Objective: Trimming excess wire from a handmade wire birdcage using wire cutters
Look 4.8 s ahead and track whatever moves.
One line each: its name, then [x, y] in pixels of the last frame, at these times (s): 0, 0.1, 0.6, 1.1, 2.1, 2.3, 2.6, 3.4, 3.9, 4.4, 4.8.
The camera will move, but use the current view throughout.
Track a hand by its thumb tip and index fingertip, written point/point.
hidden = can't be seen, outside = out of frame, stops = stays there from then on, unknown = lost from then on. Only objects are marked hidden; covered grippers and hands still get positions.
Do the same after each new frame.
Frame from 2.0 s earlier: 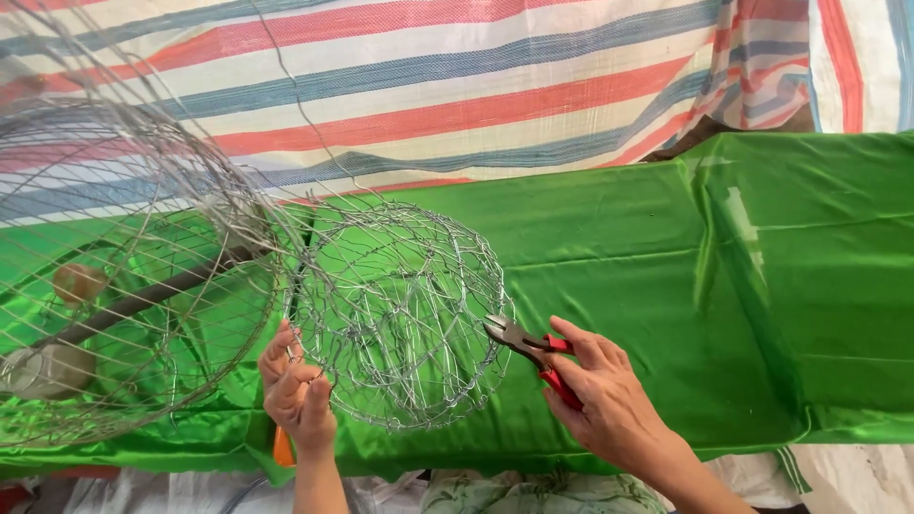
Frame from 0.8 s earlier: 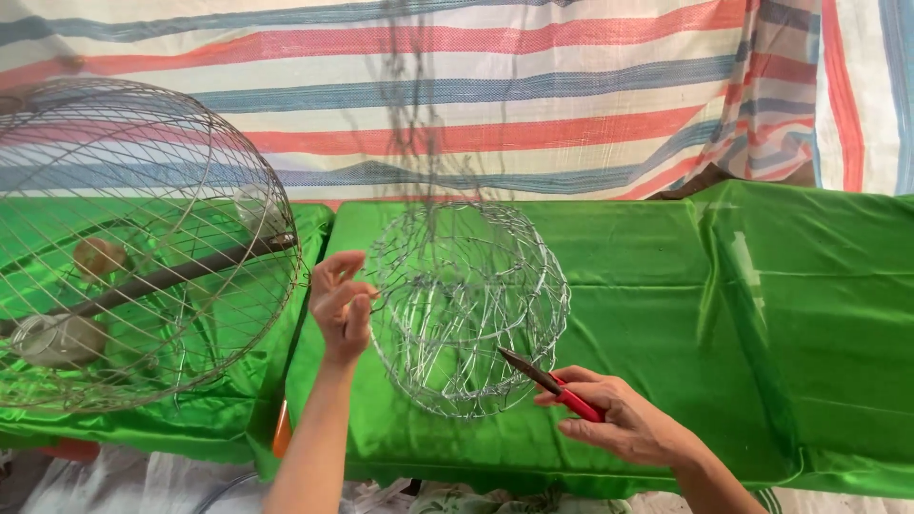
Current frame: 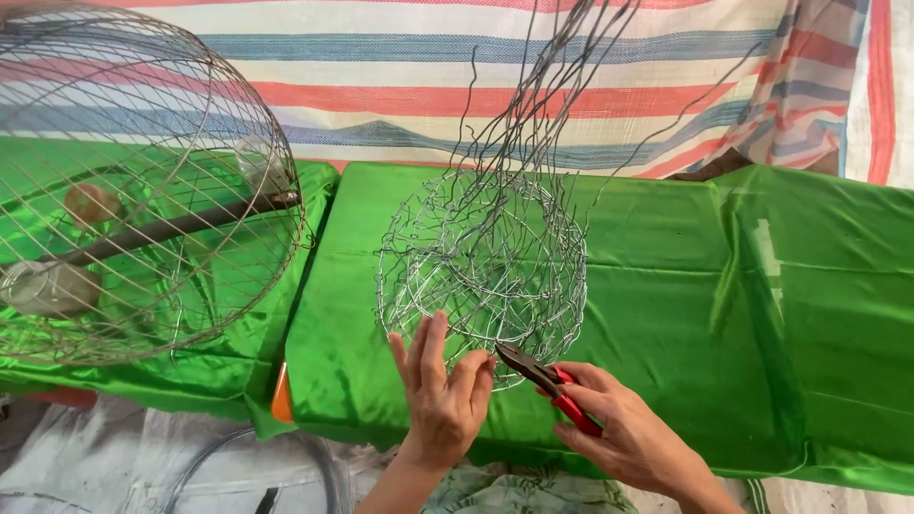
red-handled wire cutters: [553, 385] [548, 388] [541, 395] [542, 398] [539, 401] [539, 401] [540, 401] [544, 388] [548, 396] [560, 363] [556, 369]
left hand: [490, 358]/[483, 349] [487, 358]/[482, 350] [479, 370]/[470, 358] [482, 374]/[478, 363] [483, 373]/[476, 361] [483, 372]/[475, 361] [483, 372]/[475, 362] [485, 370]/[479, 359] [486, 367]/[479, 355] [481, 317]/[475, 311] [494, 341]/[474, 309]
right hand: [557, 433]/[545, 403] [558, 431]/[551, 409] [553, 430]/[550, 409] [557, 438]/[550, 429] [539, 442]/[534, 430] [542, 442]/[529, 432] [546, 435]/[531, 438] [546, 427]/[548, 405] [545, 437]/[540, 417] [553, 401]/[539, 387] [551, 404]/[537, 389]

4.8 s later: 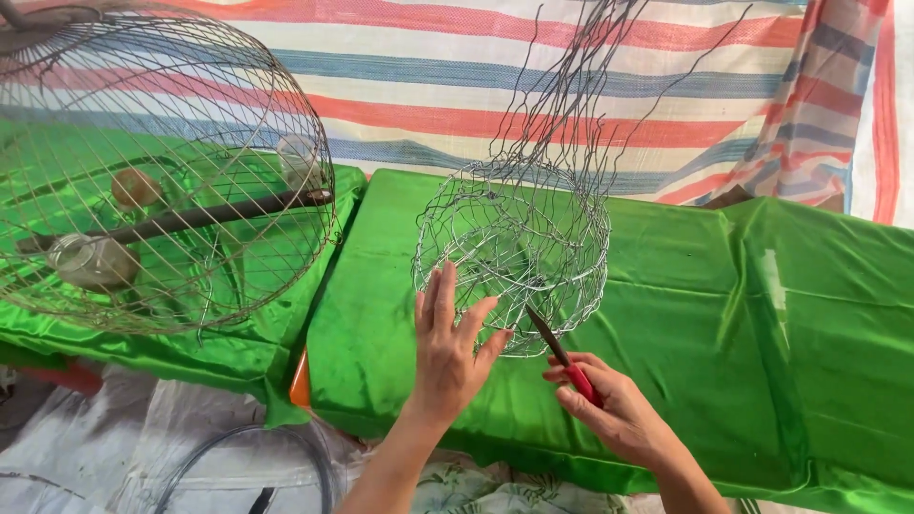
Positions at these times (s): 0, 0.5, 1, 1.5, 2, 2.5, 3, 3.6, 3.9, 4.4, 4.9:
small unfinished silver wire birdcage: [511, 257] [507, 258] [499, 257] [498, 263] [540, 282] [534, 285] stops
red-handled wire cutters: [566, 361] [579, 374] [626, 338] [608, 300] [655, 343] [633, 358] [618, 383] [609, 393] [600, 398] [590, 394] [588, 391]
left hand: [510, 331]/[494, 298] [495, 333]/[476, 310] [487, 333]/[460, 303] [463, 324]/[401, 289] [444, 307]/[429, 270] [471, 334]/[446, 301] [483, 323]/[477, 314] [480, 332]/[478, 315] [482, 338]/[480, 318] [465, 323]/[462, 312] [525, 362]/[500, 329]
right hand: [561, 392]/[546, 381] [568, 407]/[564, 387] [615, 362]/[597, 343] [606, 313]/[581, 302] [647, 373]/[615, 346] [620, 390]/[587, 367] [607, 419]/[577, 393] [598, 429]/[566, 403] [592, 432]/[560, 409] [577, 426]/[549, 408] [579, 427]/[548, 405]

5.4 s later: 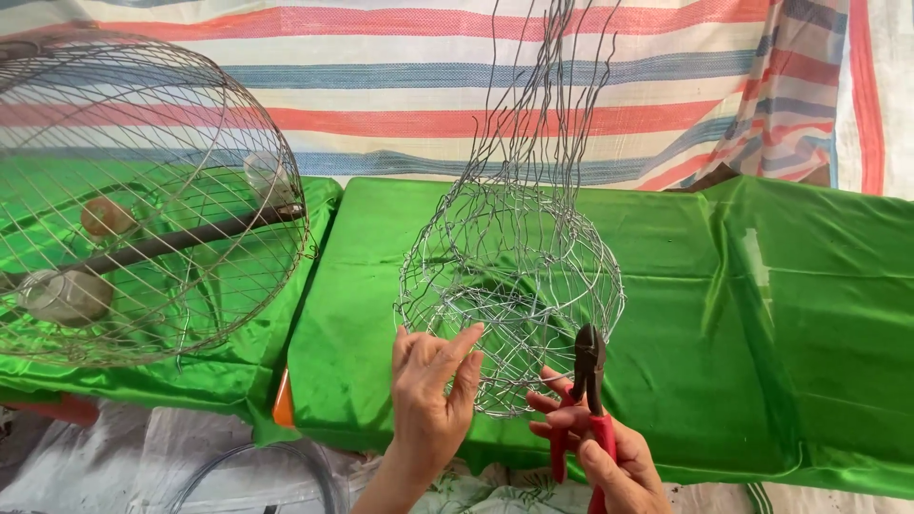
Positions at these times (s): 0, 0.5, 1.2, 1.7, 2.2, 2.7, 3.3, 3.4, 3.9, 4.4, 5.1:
small unfinished silver wire birdcage: [510, 296] [502, 296] [501, 296] [501, 298] [500, 303] [491, 293] [486, 291] stops
red-handled wire cutters: [587, 407] [610, 398] [635, 373] [625, 368] [616, 373] [567, 391] [558, 397] [558, 397] [558, 386] [558, 385] [569, 399]
left hand: [481, 355]/[481, 329] [474, 346]/[469, 324] [472, 354]/[470, 335] [467, 358]/[465, 339] [456, 364]/[456, 346] [427, 342]/[426, 326] [511, 411]/[500, 384] [511, 405]/[508, 383] [500, 397]/[505, 383] [498, 394]/[501, 383] [494, 395]/[495, 371]
right hand: [581, 448]/[546, 422] [603, 449]/[583, 413] [635, 422]/[645, 399] [635, 420]/[648, 409] [628, 424]/[633, 410] [574, 439]/[585, 416] [564, 448]/[577, 423] [566, 445]/[580, 422] [568, 430]/[587, 409] [577, 412]/[591, 387] [579, 445]/[595, 424]

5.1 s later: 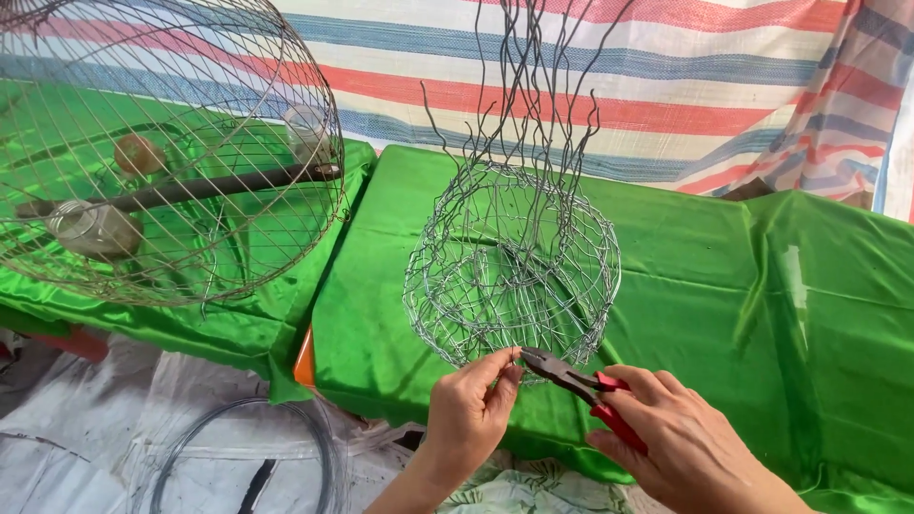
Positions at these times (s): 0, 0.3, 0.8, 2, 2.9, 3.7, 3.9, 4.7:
small unfinished silver wire birdcage: [511, 271] [514, 271] [514, 271] [514, 271] [529, 279] [528, 288] [520, 283] [513, 295]
red-handled wire cutters: [586, 390] [595, 385] [589, 389] [543, 348] [543, 379] [680, 353] [661, 347] [666, 375]
left hand: [513, 375]/[517, 352] [471, 348]/[465, 337] [485, 346]/[481, 349] [468, 354]/[478, 355] [502, 299]/[479, 264] [475, 259]/[456, 219] [442, 266]/[423, 220] [446, 295]/[441, 274]
right hand: [592, 436]/[609, 418] [593, 432]/[600, 412] [587, 437]/[585, 409] [540, 387]/[557, 375] [536, 421]/[557, 412] [656, 382]/[649, 369] [650, 369]/[662, 383] [593, 360]/[608, 310]

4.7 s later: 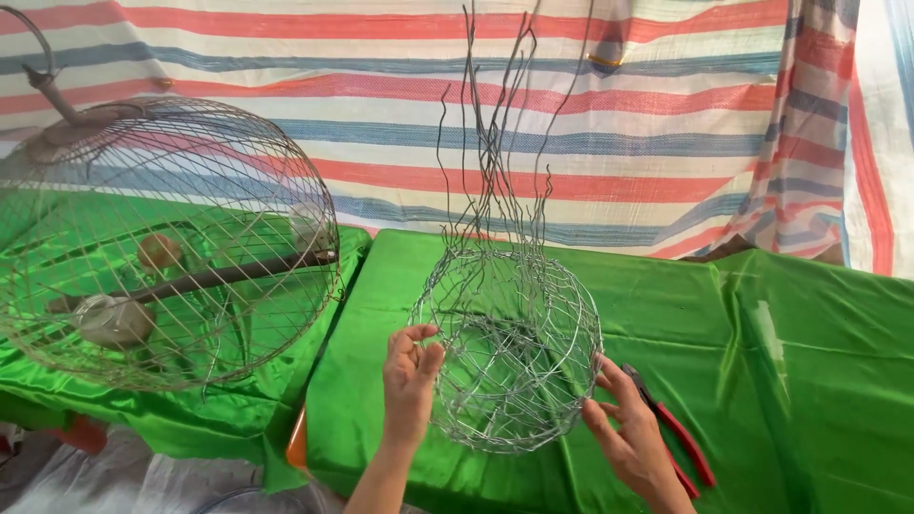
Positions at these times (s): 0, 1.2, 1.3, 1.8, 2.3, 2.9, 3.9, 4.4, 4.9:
small unfinished silver wire birdcage: [506, 346] [514, 333] [515, 332] [514, 331] [521, 324] stops
left hand: [441, 349]/[437, 329] [474, 344]/[433, 292] [475, 340]/[430, 284] [463, 328]/[428, 286] [488, 345]/[477, 323] [477, 335]/[468, 323] [493, 348]/[485, 339] [502, 356]/[482, 344] [521, 367]/[485, 341]
right hand: [585, 405]/[597, 356] [538, 354]/[562, 310] [538, 354]/[563, 311] [541, 354]/[563, 311] [553, 351]/[559, 322] stops

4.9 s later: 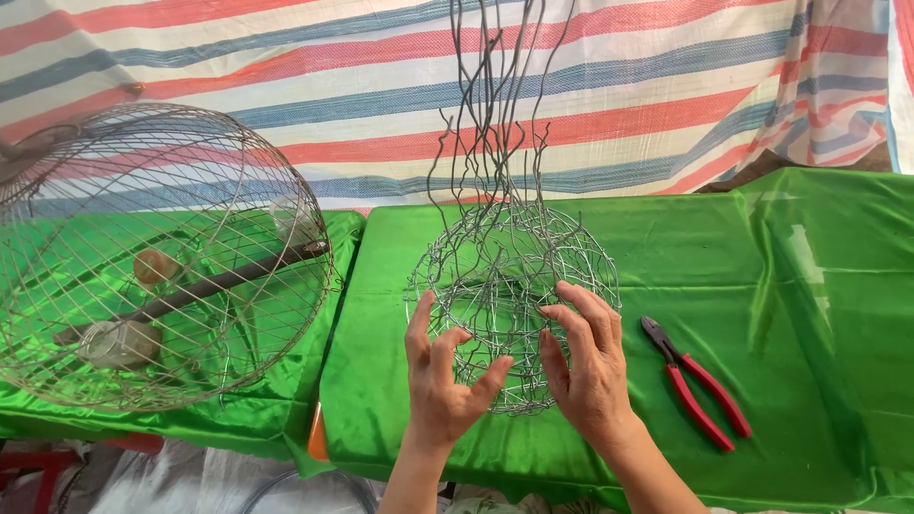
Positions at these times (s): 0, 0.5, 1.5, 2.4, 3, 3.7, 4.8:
small unfinished silver wire birdcage: [513, 306] [512, 306] [513, 305] [508, 303] [507, 304] [507, 306] [545, 308]
left hand: [510, 358]/[466, 336] [491, 360]/[465, 335] [487, 346]/[461, 333] [523, 360]/[452, 315] [519, 351]/[450, 310] [401, 375]/[398, 340] [418, 483]/[412, 411]
right hand: [543, 333]/[545, 309] [543, 336]/[544, 309] [538, 337]/[540, 310] [536, 337]/[540, 304] [551, 334]/[546, 301] [570, 389]/[613, 319] [636, 347]/[629, 316]

